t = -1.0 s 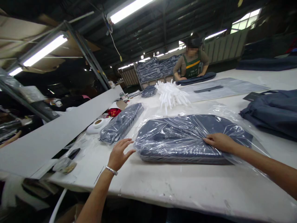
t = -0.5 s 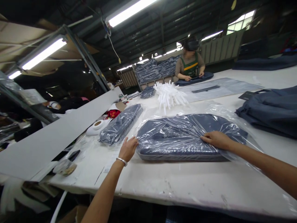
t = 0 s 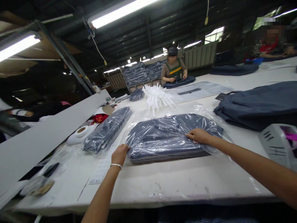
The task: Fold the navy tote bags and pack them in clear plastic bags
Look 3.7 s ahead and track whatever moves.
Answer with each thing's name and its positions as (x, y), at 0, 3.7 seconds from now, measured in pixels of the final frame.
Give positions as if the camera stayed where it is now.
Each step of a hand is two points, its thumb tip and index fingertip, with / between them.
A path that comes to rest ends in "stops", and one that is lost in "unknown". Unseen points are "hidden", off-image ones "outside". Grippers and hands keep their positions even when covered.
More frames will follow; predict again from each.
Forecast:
navy tote bag in clear plastic bag: (174, 138) (173, 169)
right hand: (184, 135)/(192, 140) (259, 166)/(254, 148)

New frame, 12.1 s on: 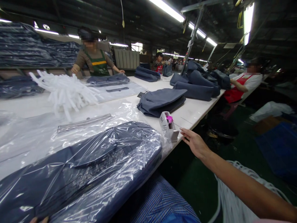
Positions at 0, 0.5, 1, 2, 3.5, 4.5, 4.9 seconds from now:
navy tote bag in clear plastic bag: hidden hidden (75, 193) (101, 178) (112, 168) (116, 160) (122, 138)
right hand: (183, 130)/(182, 130) (178, 144)/(179, 145) (172, 162)/(169, 162) outside/(54, 222) outside (120, 200)/(117, 192) (103, 171)/(98, 159)

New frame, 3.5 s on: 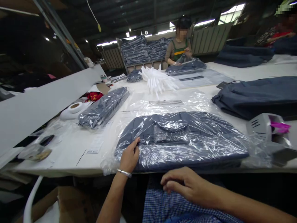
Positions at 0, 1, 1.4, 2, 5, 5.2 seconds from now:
navy tote bag in clear plastic bag: (181, 141) (186, 137) (202, 120) (173, 137) (178, 134) (178, 134)
left hand: (138, 147)/(140, 137) (166, 161)/(172, 142) (165, 144)/(171, 123) (145, 137)/(150, 135) (100, 144)/(97, 145) (102, 143)/(99, 144)
right hand: (166, 180)/(161, 181) (189, 166)/(185, 159) (190, 136)/(183, 128) (189, 97)/(188, 94) (130, 198)/(121, 201) (134, 198)/(125, 203)

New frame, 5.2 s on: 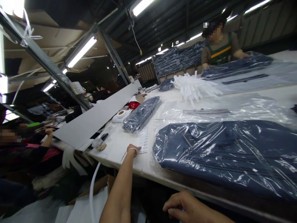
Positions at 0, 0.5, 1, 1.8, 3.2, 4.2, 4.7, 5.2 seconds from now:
white strip of barcode labels: (143, 141) (143, 141) (143, 141) (141, 145) (139, 199) outside outside outside
left hand: (138, 146)/(136, 145) (139, 148)/(137, 148) (138, 149)/(135, 148) (146, 155)/(146, 149) outside/(146, 218) (157, 204)/(155, 195) (157, 202)/(154, 197) (154, 207)/(156, 200)
right hand: (172, 214)/(163, 215) (177, 216)/(170, 217) outside outside (152, 174)/(147, 175) (161, 199)/(154, 193) (161, 203)/(155, 199) (160, 206)/(155, 201)

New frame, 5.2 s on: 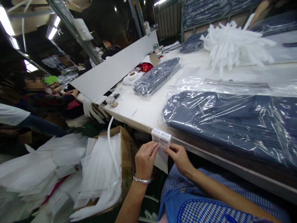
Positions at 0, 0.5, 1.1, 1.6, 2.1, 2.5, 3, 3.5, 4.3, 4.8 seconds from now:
white strip of barcode labels: (161, 147) (161, 150) (161, 149) (157, 147) (145, 133) (145, 129) (143, 126) (144, 113) (147, 109) (147, 109)
small barcode sticker: hidden hidden hidden hidden hidden hidden (137, 109) (128, 108) (192, 97) (219, 115)
left hand: (158, 147)/(159, 144) (157, 146)/(159, 142) (159, 146)/(158, 142) (151, 143)/(152, 140) (141, 126)/(140, 124) (138, 122)/(139, 120) (134, 114)/(136, 115) (126, 110)/(128, 111) (182, 106)/(185, 103) (217, 116)/(209, 111)
right hand: (163, 147)/(159, 144) (162, 146)/(159, 143) (162, 146)/(159, 143) (157, 142)/(154, 140) (141, 123)/(140, 124) (141, 119)/(140, 120) (138, 113)/(139, 115) (148, 97)/(151, 96) (197, 95)/(191, 102) (225, 115)/(219, 115)

